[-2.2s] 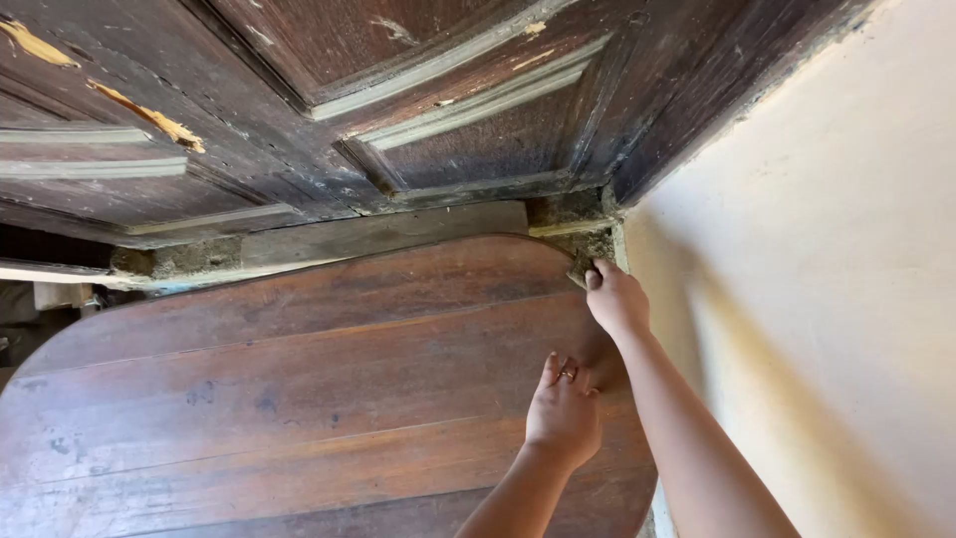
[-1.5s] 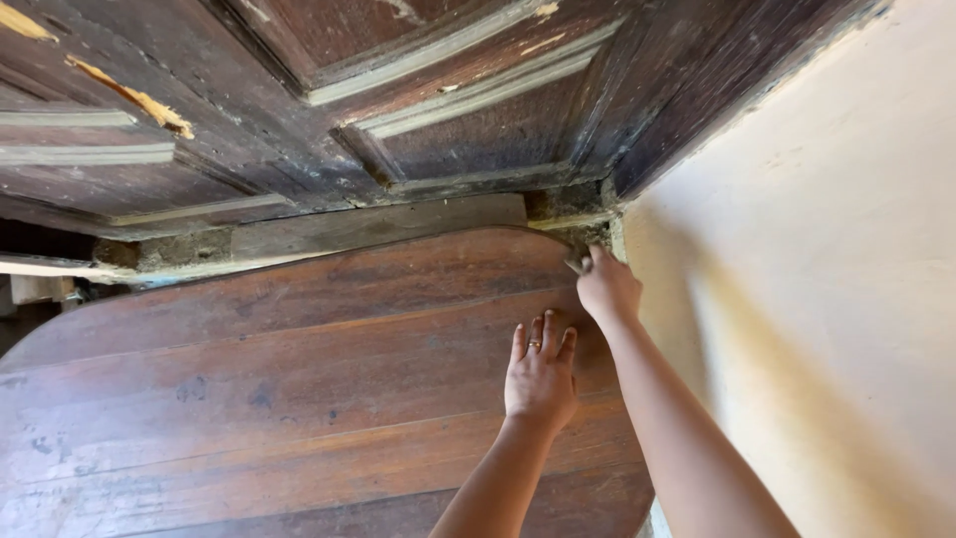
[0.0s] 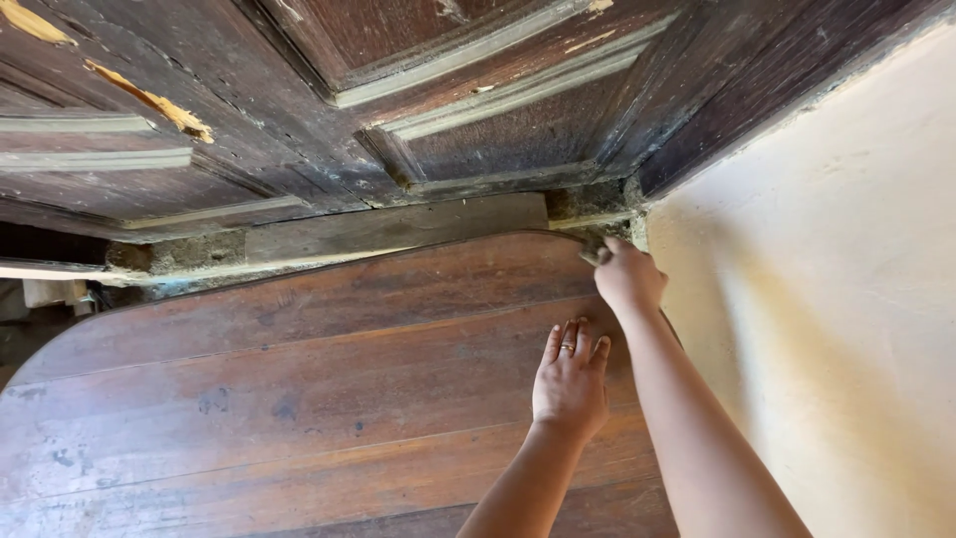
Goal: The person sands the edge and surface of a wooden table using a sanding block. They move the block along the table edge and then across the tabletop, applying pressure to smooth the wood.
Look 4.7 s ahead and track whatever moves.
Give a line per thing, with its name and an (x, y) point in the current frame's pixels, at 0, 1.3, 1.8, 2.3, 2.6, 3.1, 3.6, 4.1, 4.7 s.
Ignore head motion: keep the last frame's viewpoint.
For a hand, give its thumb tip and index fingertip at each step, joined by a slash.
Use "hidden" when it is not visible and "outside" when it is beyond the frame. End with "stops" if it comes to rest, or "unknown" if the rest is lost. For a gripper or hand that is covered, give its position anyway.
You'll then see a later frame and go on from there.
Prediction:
small brown sanding block: (599, 251) (639, 285) (540, 236) (585, 251) (510, 239) (573, 242) (602, 249) (491, 238) (539, 235)
left hand: (602, 380)/(603, 334) (580, 357)/(576, 309) (559, 357)/(554, 308) (563, 363)/(555, 312) (560, 359)/(558, 311) (562, 362)/(557, 311) (562, 359)/(559, 309) (513, 344)/(501, 300) (497, 356)/(484, 311)
right hand: (604, 254)/(601, 247) (648, 286)/(644, 286) (552, 237)/(544, 215) (597, 263)/(591, 243) (518, 242)/(511, 220) (588, 248)/(584, 243) (609, 252)/(612, 242) (504, 241)/(496, 217) (551, 248)/(545, 225)

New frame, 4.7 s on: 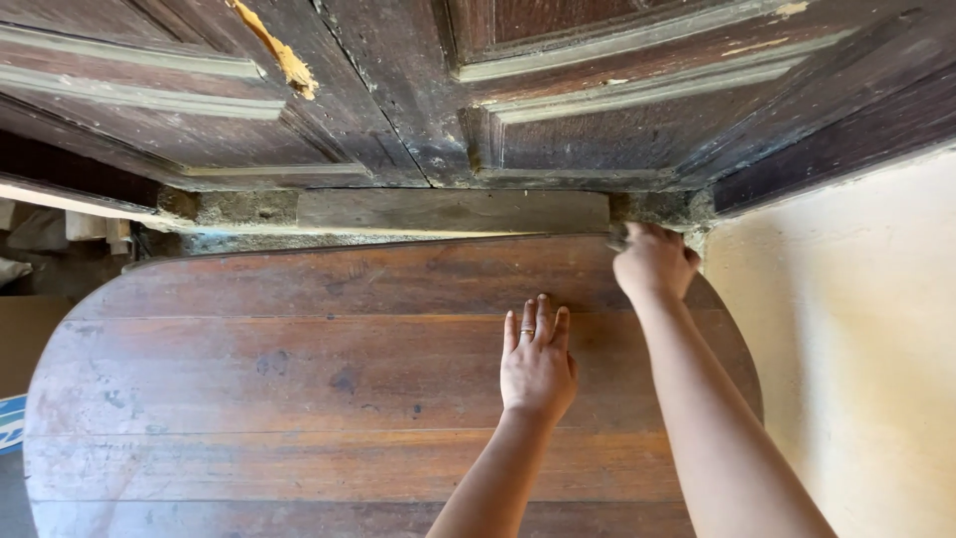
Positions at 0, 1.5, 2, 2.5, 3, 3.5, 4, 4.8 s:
small brown sanding block: (621, 238) (634, 237) (573, 241) (536, 245) (657, 247) (532, 241) (625, 238) (631, 234)
left hand: (567, 352)/(559, 304) (573, 355)/(564, 306) (573, 357)/(565, 308) (577, 350)/(567, 303) (576, 358)/(567, 307) (577, 360)/(568, 309) (578, 357)/(570, 306) (544, 357)/(535, 311)
right hand: (634, 252)/(628, 229) (648, 257)/(642, 228) (589, 248)/(580, 225) (556, 256)/(541, 228) (667, 250)/(668, 239) (546, 243)/(537, 220) (638, 251)/(632, 229) (647, 253)/(643, 221)

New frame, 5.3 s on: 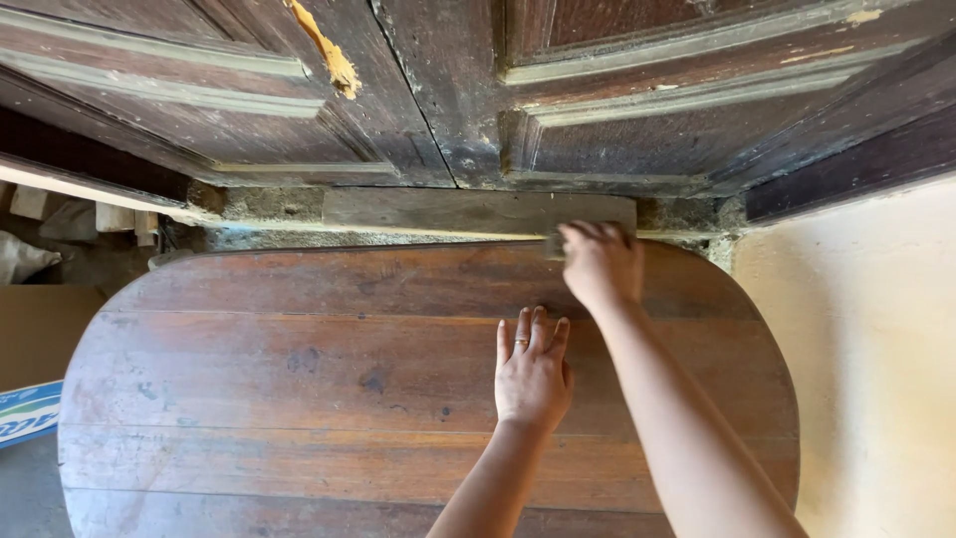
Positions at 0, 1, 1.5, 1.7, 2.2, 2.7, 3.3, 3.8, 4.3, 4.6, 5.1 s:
small brown sanding block: (559, 244) (616, 237) (498, 244) (492, 248) (627, 237) (511, 243) (634, 237) (510, 243) (647, 241) (537, 242) (582, 243)
left hand: (565, 361)/(560, 316) (559, 360)/(555, 315) (574, 358)/(554, 310) (571, 356)/(554, 310) (560, 359)/(557, 314) (563, 358)/(554, 311) (561, 356)/(556, 312) (552, 356)/(551, 315) (532, 337)/(524, 303) (531, 336)/(521, 304) (527, 348)/(523, 306)
right hand: (572, 248)/(565, 228) (627, 251)/(623, 237) (513, 250)/(504, 227) (504, 250)/(496, 230) (640, 257)/(640, 228) (524, 248)/(514, 225) (647, 249)/(641, 221) (522, 244)/(515, 229) (660, 257)/(660, 229) (554, 253)/(544, 228) (598, 249)/(588, 232)

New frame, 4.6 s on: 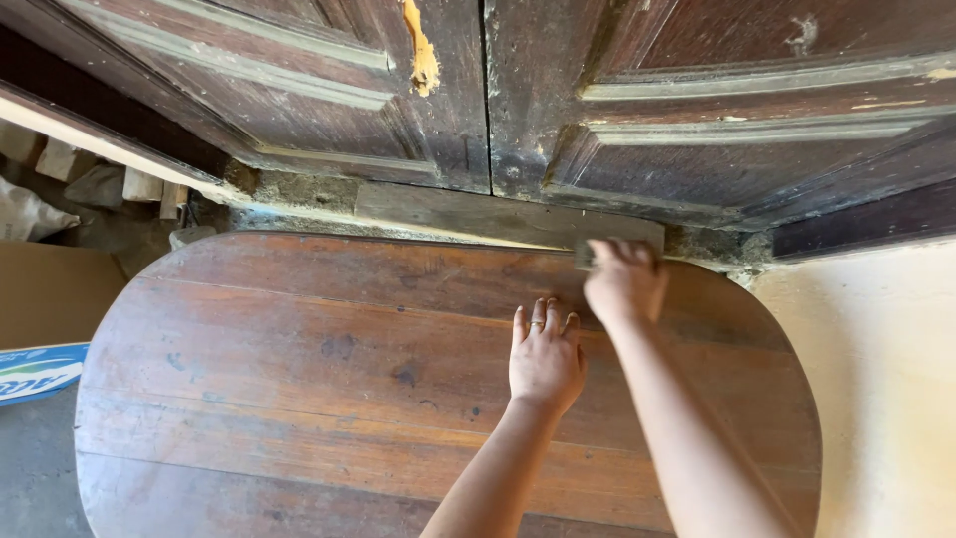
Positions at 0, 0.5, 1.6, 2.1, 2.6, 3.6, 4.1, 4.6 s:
small brown sanding block: (587, 254) (630, 261) (622, 260) (570, 258) (528, 253) (477, 251) (577, 256) (499, 251)
left hand: (577, 345)/(568, 312) (571, 356)/(570, 315) (534, 353)/(529, 316) (526, 359)/(523, 321) (529, 359)/(522, 320) (535, 357)/(527, 321) stops
right hand: (604, 267)/(595, 242) (647, 268)/(636, 251) (630, 264)/(629, 251) (587, 266)/(579, 246) (543, 265)/(534, 244) (485, 253)/(478, 235) (586, 264)/(580, 247) (525, 251)/(506, 244)

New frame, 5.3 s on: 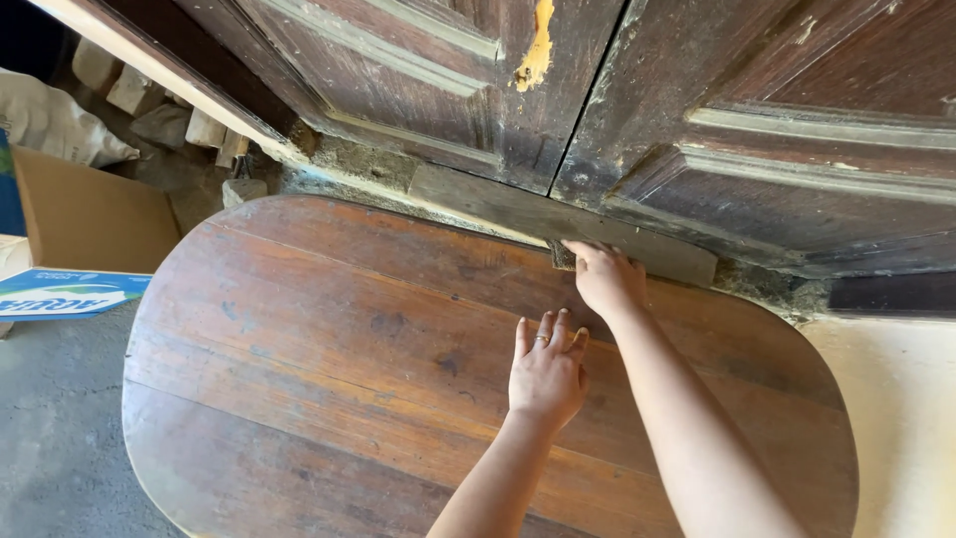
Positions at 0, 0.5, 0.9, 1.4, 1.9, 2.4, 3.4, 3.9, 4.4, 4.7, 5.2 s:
small brown sanding block: (565, 254) (651, 273) (544, 253) (638, 269) (548, 259) (568, 256) (545, 256) (580, 259) (464, 236) (529, 247) (455, 230)
left hand: (580, 369)/(581, 326) (577, 368)/(576, 326) (572, 367)/(574, 331) (524, 333)/(522, 297) (519, 333)/(517, 301) (516, 334)/(515, 299) (492, 334)/(490, 296) (477, 332)/(478, 294) (476, 332)/(476, 296) (475, 331)/(478, 292) (468, 330)/(476, 298)
right hand: (583, 258)/(569, 242) (663, 288)/(653, 265) (556, 256)/(548, 237) (652, 280)/(646, 259) (566, 264)/(558, 247) (575, 263)/(573, 256) (560, 264)/(553, 245) (594, 270)/(592, 250) (478, 241)/(472, 224) (545, 253)/(539, 238) (468, 234)/(466, 219)

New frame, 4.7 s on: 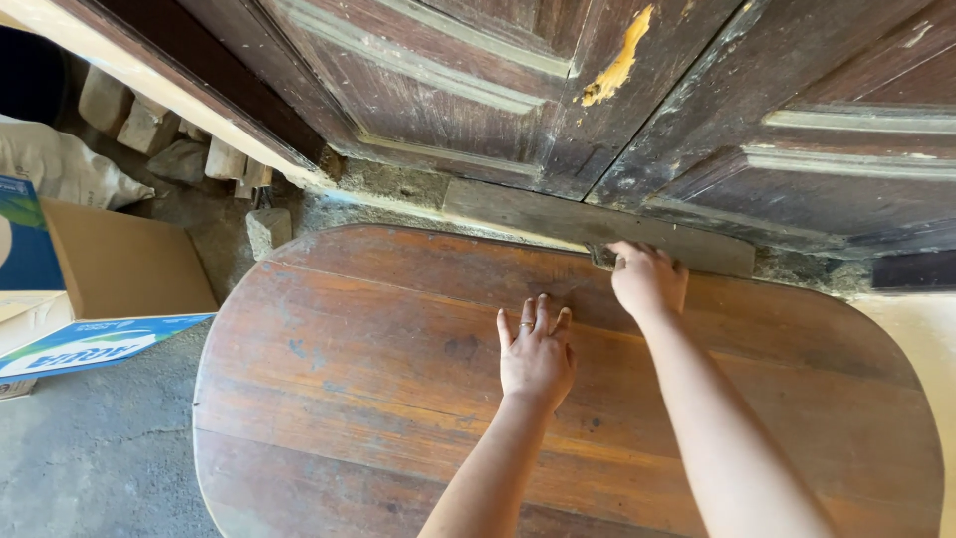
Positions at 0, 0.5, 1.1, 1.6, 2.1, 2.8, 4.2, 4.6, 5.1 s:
small brown sanding block: (603, 256) (527, 244) (511, 240) (554, 245) (461, 234) (456, 234) (520, 238) (455, 231) (540, 245)
left hand: (567, 345)/(563, 306) (559, 345)/(560, 311) (509, 338)/(505, 302) (504, 338)/(503, 299) (504, 337)/(501, 304) (509, 337)/(501, 300) (454, 327)/(449, 284) stops
right hand: (623, 261)/(611, 246) (543, 247)/(535, 233) (527, 245)/(518, 226) (568, 248)/(563, 236) (472, 238)/(467, 221) (468, 238)/(459, 223) (531, 242)/(529, 232) (469, 239)/(461, 220) (548, 250)/(547, 235)

